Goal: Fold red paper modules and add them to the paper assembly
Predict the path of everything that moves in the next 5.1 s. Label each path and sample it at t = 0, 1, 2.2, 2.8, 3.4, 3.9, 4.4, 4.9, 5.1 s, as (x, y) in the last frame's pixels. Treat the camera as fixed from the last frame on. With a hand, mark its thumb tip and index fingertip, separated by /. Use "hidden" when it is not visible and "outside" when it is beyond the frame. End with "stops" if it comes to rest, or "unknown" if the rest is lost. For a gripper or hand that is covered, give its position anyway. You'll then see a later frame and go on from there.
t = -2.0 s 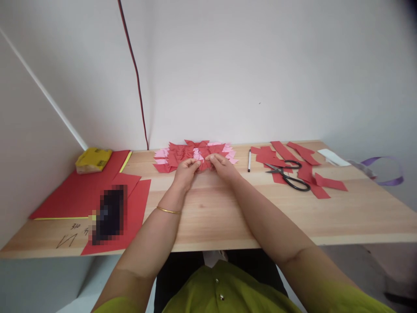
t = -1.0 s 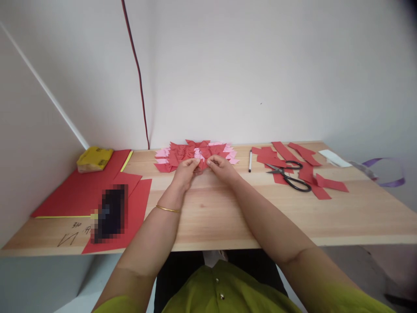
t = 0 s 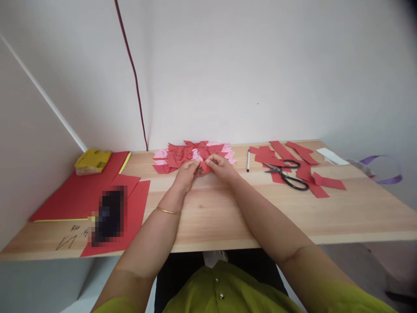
right hand: (206, 161)/(208, 165) (202, 168)/(204, 170) (208, 158)/(205, 161) (204, 163)/(206, 163) (203, 165)/(205, 165) (202, 169)/(205, 167) (206, 166)/(209, 165) (212, 157)/(215, 158) (216, 152)/(218, 154)

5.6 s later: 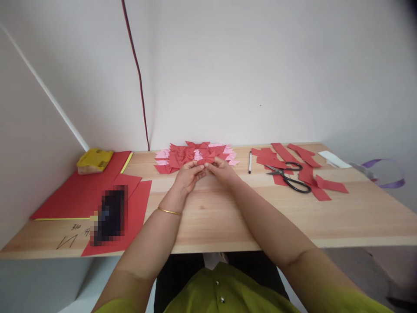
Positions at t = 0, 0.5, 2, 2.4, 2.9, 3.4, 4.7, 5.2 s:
left hand: (205, 166)/(201, 166) (202, 163)/(198, 162) (201, 161)/(197, 164) (204, 164)/(199, 165) (204, 164)/(200, 166) (198, 159)/(195, 163) (203, 162)/(197, 166) (206, 164)/(203, 168)

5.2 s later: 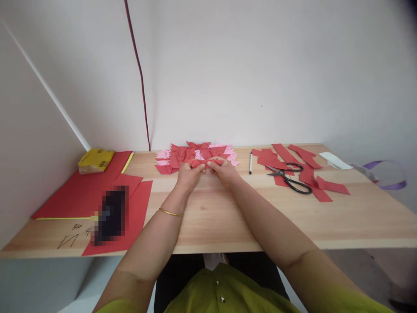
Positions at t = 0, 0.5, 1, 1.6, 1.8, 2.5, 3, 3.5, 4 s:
white pen with black tip: (251, 163) (251, 163) (251, 163) (250, 159) (250, 158) (249, 155) (229, 152) (223, 169) (229, 166)
right hand: (208, 163)/(208, 163) (208, 162)/(209, 163) (207, 164)/(208, 164) (235, 152)/(239, 148) (246, 160)/(249, 155) (251, 153)/(247, 149) (226, 150)/(228, 146) (215, 169)/(212, 166) (216, 167)/(218, 162)

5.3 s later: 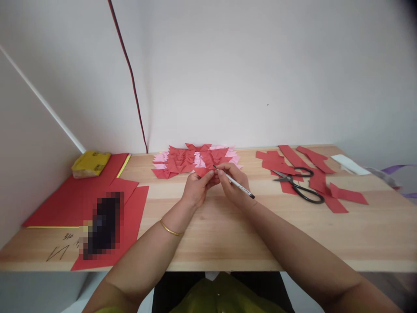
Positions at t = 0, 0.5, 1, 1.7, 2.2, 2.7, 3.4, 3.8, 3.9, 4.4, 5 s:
folded red paper module: (210, 172) (209, 173) (209, 174) (209, 173) (210, 173) (210, 173) (210, 173) (210, 173) (210, 173) (211, 173) (201, 171)
white pen with black tip: (237, 183) (241, 188) (240, 186) (240, 185) (240, 185) (243, 185) (241, 185) (241, 185) (240, 185) (242, 184) (257, 171)
left hand: (216, 172)/(216, 172) (215, 172)/(213, 176) (215, 174)/(214, 177) (215, 174)/(213, 177) (215, 174)/(213, 177) (215, 173)/(213, 175) (215, 174)/(213, 177) (215, 174)/(213, 177) (215, 174)/(213, 176) (215, 173)/(212, 175) (209, 172)/(203, 176)
right hand: (219, 173)/(217, 169) (220, 173)/(217, 177) (218, 174)/(215, 178) (218, 174)/(215, 178) (217, 174)/(215, 178) (220, 173)/(218, 176) (219, 173)/(217, 176) (219, 173)/(217, 176) (218, 173)/(217, 176) (219, 172)/(217, 176) (258, 165)/(252, 160)

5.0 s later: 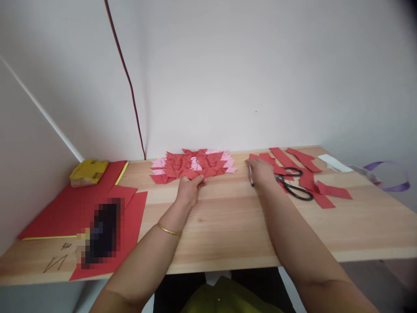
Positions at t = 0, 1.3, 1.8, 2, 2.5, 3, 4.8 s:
folded red paper module: (198, 174) (207, 172) (195, 152) stops
small red paper sheet: (119, 196) (119, 196) (119, 196) (119, 196) (119, 196) (119, 196) (74, 169)
left hand: (206, 175)/(200, 180) (200, 170)/(198, 178) (190, 167)/(193, 173) (195, 168)/(197, 175) (199, 170)/(201, 175) (201, 171)/(195, 185) (61, 158)/(62, 164)
right hand: (252, 168)/(246, 163) (217, 173)/(214, 174) (203, 149)/(200, 151) (200, 151)/(198, 152) (200, 152)/(199, 152) (212, 177)/(210, 177) (217, 200)/(214, 197)

